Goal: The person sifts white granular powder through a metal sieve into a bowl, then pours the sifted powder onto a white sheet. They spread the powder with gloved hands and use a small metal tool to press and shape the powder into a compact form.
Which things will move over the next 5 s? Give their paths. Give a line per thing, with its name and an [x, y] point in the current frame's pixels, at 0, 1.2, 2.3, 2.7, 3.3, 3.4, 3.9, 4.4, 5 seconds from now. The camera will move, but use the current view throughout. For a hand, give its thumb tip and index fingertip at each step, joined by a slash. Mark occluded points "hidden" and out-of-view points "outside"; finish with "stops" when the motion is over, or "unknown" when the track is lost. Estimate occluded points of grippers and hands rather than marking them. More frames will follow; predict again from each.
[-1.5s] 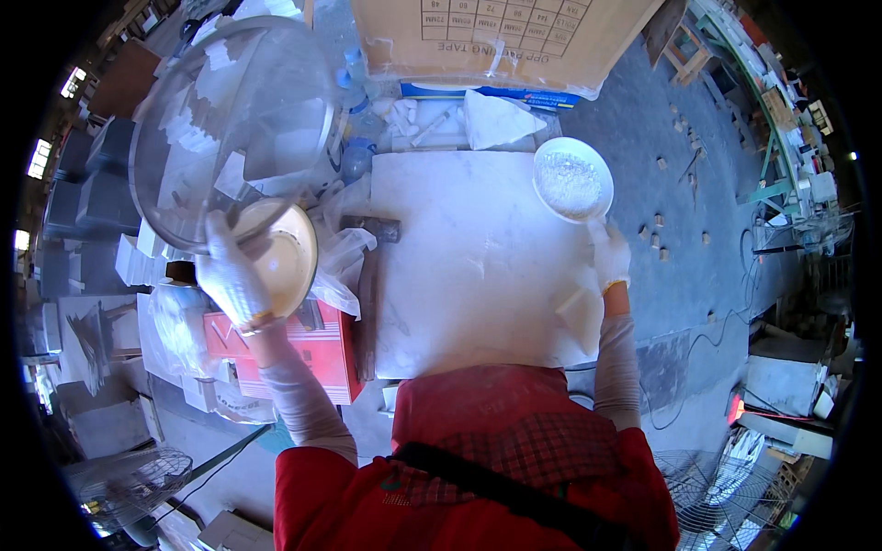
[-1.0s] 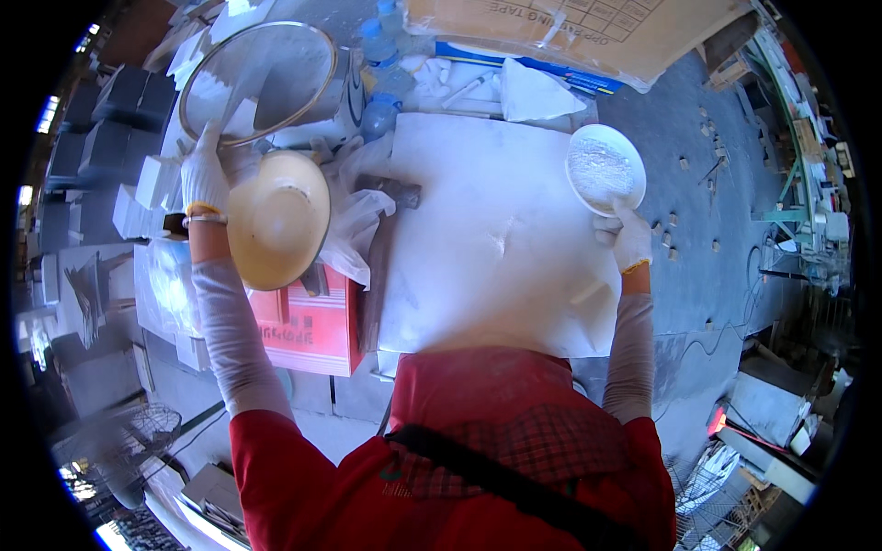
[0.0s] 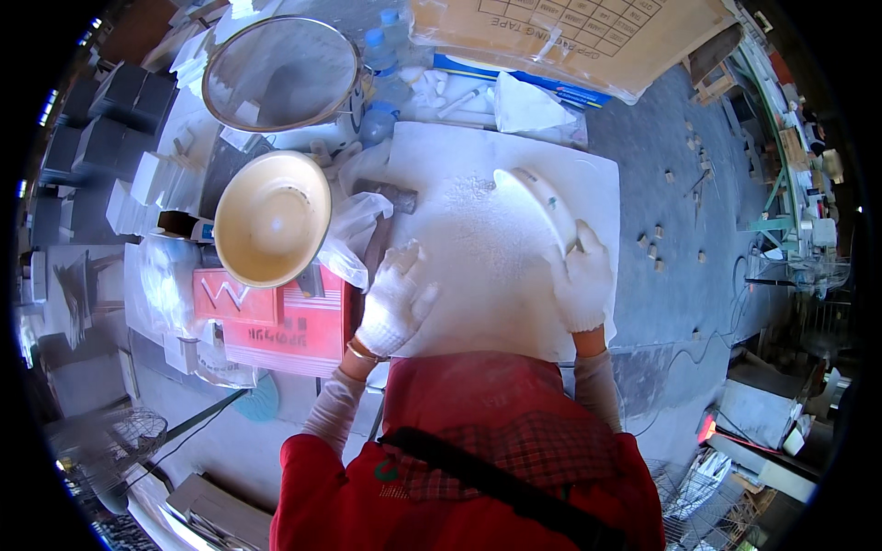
white bowl: [536, 212] [553, 208] [291, 207] [270, 216] stops
white rectangular block: [582, 317] [582, 317] [582, 317] [582, 317] [582, 305] [583, 305] [593, 283] [436, 142] [415, 149]
white granular powder: [491, 220] [479, 228] [479, 228] [479, 228] [520, 234] [508, 233] [506, 232] [504, 223] [504, 223]
left hand: [434, 290]/[423, 251] [443, 298]/[431, 265] [448, 296]/[434, 264] [438, 293]/[426, 260] [499, 221]/[493, 184] [479, 177]/[470, 148] [509, 226]/[502, 190] [506, 228]/[483, 194] [466, 254]/[458, 211]
right hand: [553, 252]/[568, 239] [571, 235]/[593, 200] [362, 180]/[358, 177] [581, 248]/[590, 231] [564, 321]/[596, 292] [566, 320]/[597, 290] [582, 302]/[608, 265] [437, 174]/[433, 117] [611, 140]/[607, 133]

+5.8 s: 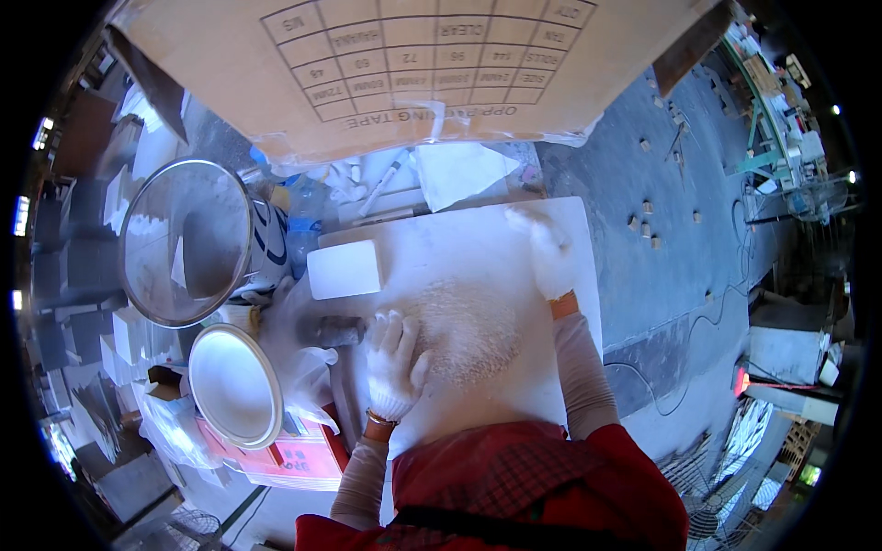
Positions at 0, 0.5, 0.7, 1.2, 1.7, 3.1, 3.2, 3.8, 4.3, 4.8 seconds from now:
triangular white stone slab: [458, 174] [458, 174] [460, 173] [440, 181] [504, 255] [538, 344] [547, 355] [574, 375] [608, 384] [623, 372]
left hand: [429, 354]/[408, 322] [431, 354]/[412, 321] [431, 354]/[414, 322] [432, 352]/[414, 322] [431, 350]/[415, 317] [528, 400]/[528, 321] [551, 406]/[548, 320] [575, 374]/[580, 307] [657, 314]/[622, 252] [632, 450]/[660, 363]
right hand: [532, 225]/[516, 216] [502, 190]/[511, 167] [492, 163]/[501, 146] [480, 182]/[479, 185] [543, 266]/[518, 257] [577, 372]/[551, 332] [587, 389]/[561, 349] [596, 386]/[577, 351] [614, 401]/[594, 384] [622, 404]/[612, 376]

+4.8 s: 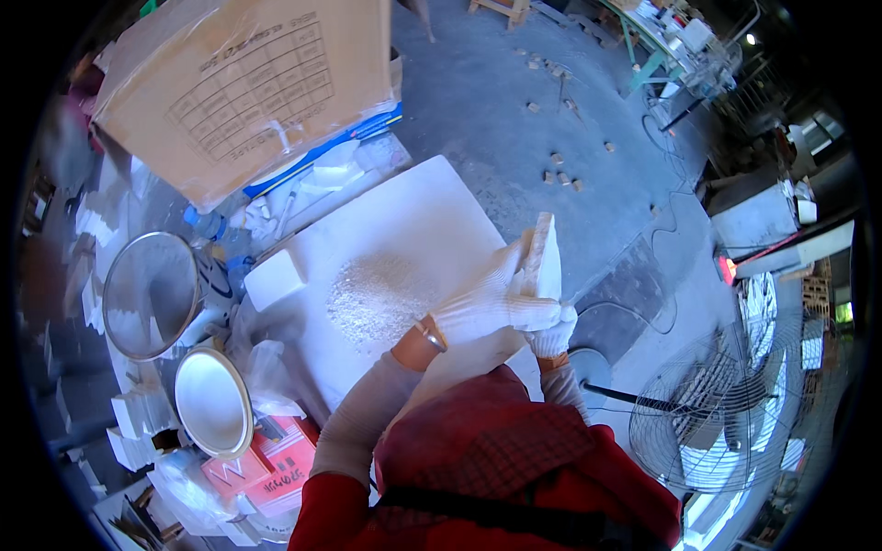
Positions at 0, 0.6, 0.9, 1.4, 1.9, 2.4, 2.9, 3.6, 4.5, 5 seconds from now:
triangular white stone slab: [543, 270] [485, 302] [346, 368] [366, 439] [381, 443] [382, 443] [389, 437] [399, 440] [404, 434] [402, 429]
left hand: [557, 308]/[545, 227] [469, 285]/[481, 263] [297, 374]/[303, 355] [343, 447]/[338, 430] [357, 460]/[356, 442] [359, 462]/[356, 445] [368, 461]/[364, 443] [376, 464]/[376, 448] [380, 458]/[378, 443] [380, 452]/[377, 438]
right hand: [567, 305]/[539, 281] [533, 311]/[506, 303] [457, 281]/[434, 272] [378, 201]/[384, 173] [357, 177]/[363, 166] [355, 180]/[364, 178] [349, 196]/[361, 186] [318, 216]/[327, 209] [339, 264]/[337, 276] [359, 341]/[347, 325]

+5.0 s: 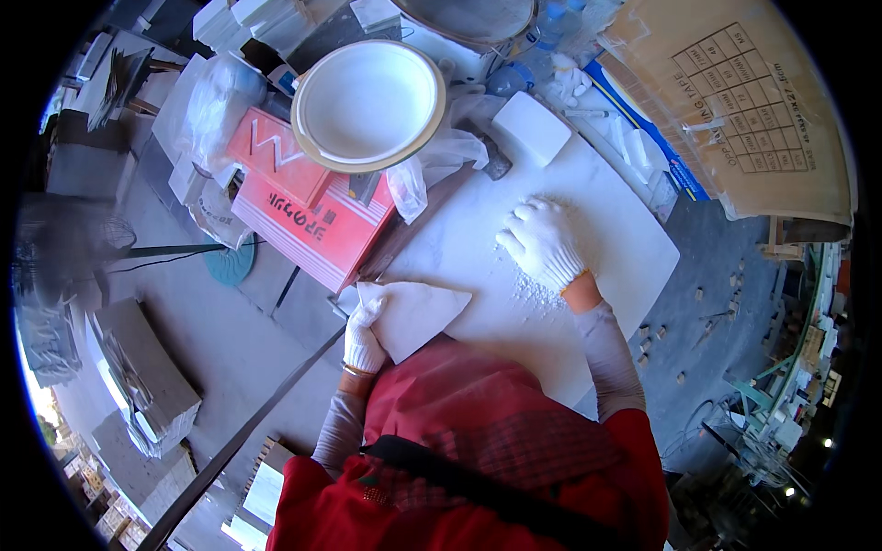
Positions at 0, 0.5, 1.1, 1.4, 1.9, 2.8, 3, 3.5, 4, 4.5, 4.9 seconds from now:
triangular white stone slab: [412, 314] [395, 328] [388, 336] [386, 334] [378, 332] [383, 337] [382, 336] [406, 323] [444, 302] [438, 296] [436, 302]
white granular powder: [543, 256] [544, 241] [555, 243] [555, 247] [555, 247] [555, 247] [555, 247] [553, 248] [547, 232] [551, 235] [561, 240]
left hand: [377, 302]/[387, 289] [361, 311]/[370, 296] [354, 316]/[367, 299] [347, 315]/[364, 296] [339, 314]/[353, 295] [344, 316]/[358, 296] [342, 313]/[356, 294] [368, 304]/[383, 284] [409, 272]/[422, 257] [405, 259]/[421, 255] [414, 277]/[411, 277]
right hand: [498, 240]/[508, 219] [506, 244]/[516, 229] [493, 261]/[496, 241] [489, 292]/[485, 270] [449, 296]/[450, 271] [467, 307]/[465, 283] [434, 285]/[431, 261] [554, 285]/[564, 265] [518, 280]/[524, 244] [541, 270]/[547, 237] [495, 270]/[497, 244]

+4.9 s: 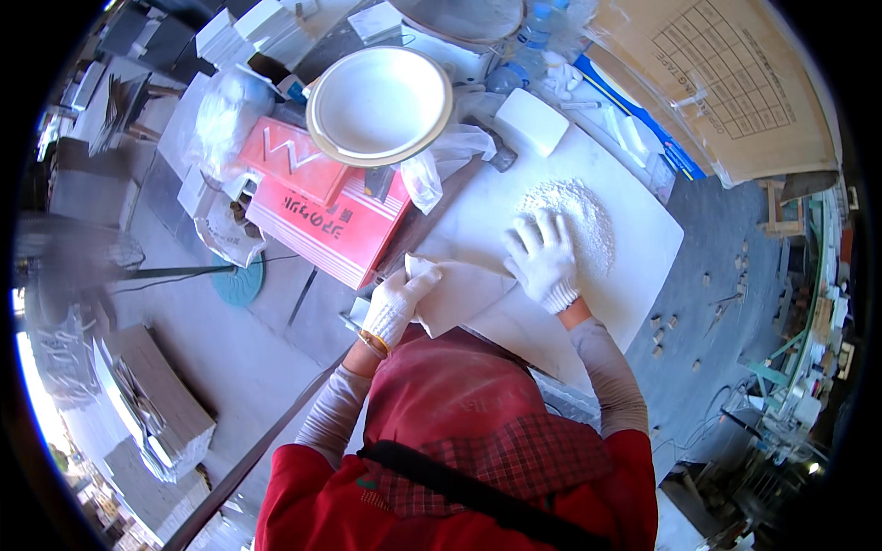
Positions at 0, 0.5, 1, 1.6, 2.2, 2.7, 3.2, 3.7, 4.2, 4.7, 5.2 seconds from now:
triangular white stone slab: [456, 292] [484, 282] [472, 279] [478, 265] stops
steel hammer with wooden handle: [487, 152] [487, 152] [487, 152] [487, 152] [489, 153] [509, 212] [618, 241] [673, 302] [657, 307] [636, 301] [611, 279]
left hand: [432, 272]/[428, 275] [468, 252]/[463, 260] [465, 280]/[452, 251] [463, 197]/[453, 168] [467, 172]/[466, 142] [493, 254]/[493, 202] [566, 290]/[583, 243] [520, 306]/[539, 270] [493, 302]/[513, 252] [503, 293]/[524, 254] [510, 269]/[524, 229]
right hand: [508, 261]/[508, 235] [551, 242]/[552, 224] [502, 221]/[505, 196] [576, 222]/[587, 204] [591, 260]/[597, 243] [545, 251]/[539, 236] [583, 265]/[573, 236] [633, 328]/[641, 279] [604, 291]/[613, 281] [588, 293]/[617, 277] [581, 291]/[597, 272]

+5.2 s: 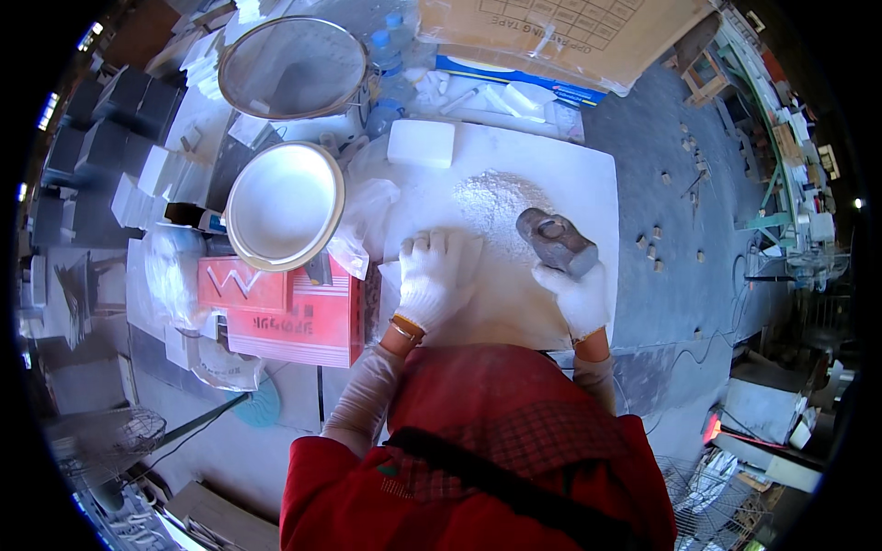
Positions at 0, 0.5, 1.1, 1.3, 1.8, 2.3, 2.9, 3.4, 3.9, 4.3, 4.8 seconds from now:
steel hammer with wooden handle: [555, 244] [492, 256] [501, 261] [498, 258] [512, 243] [513, 242] [508, 254] [509, 238] [506, 244] [495, 242] [495, 245]
left hand: [470, 281]/[461, 241] [474, 277]/[464, 233] [494, 232]/[491, 201] [470, 244]/[452, 206] [482, 253]/[459, 211] [483, 260]/[459, 218] [480, 260]/[462, 218] [481, 258]/[464, 217] [477, 256]/[460, 214] [478, 260]/[454, 209] [476, 256]/[452, 211]
right hand: [537, 268]/[544, 243] [488, 277]/[492, 262] [490, 277]/[495, 261] [489, 274]/[494, 256] [497, 262]/[506, 249] [498, 263]/[509, 243] [492, 272]/[500, 254] [494, 262]/[501, 248] [493, 267]/[500, 251] [484, 267]/[491, 253] [482, 266]/[491, 257]

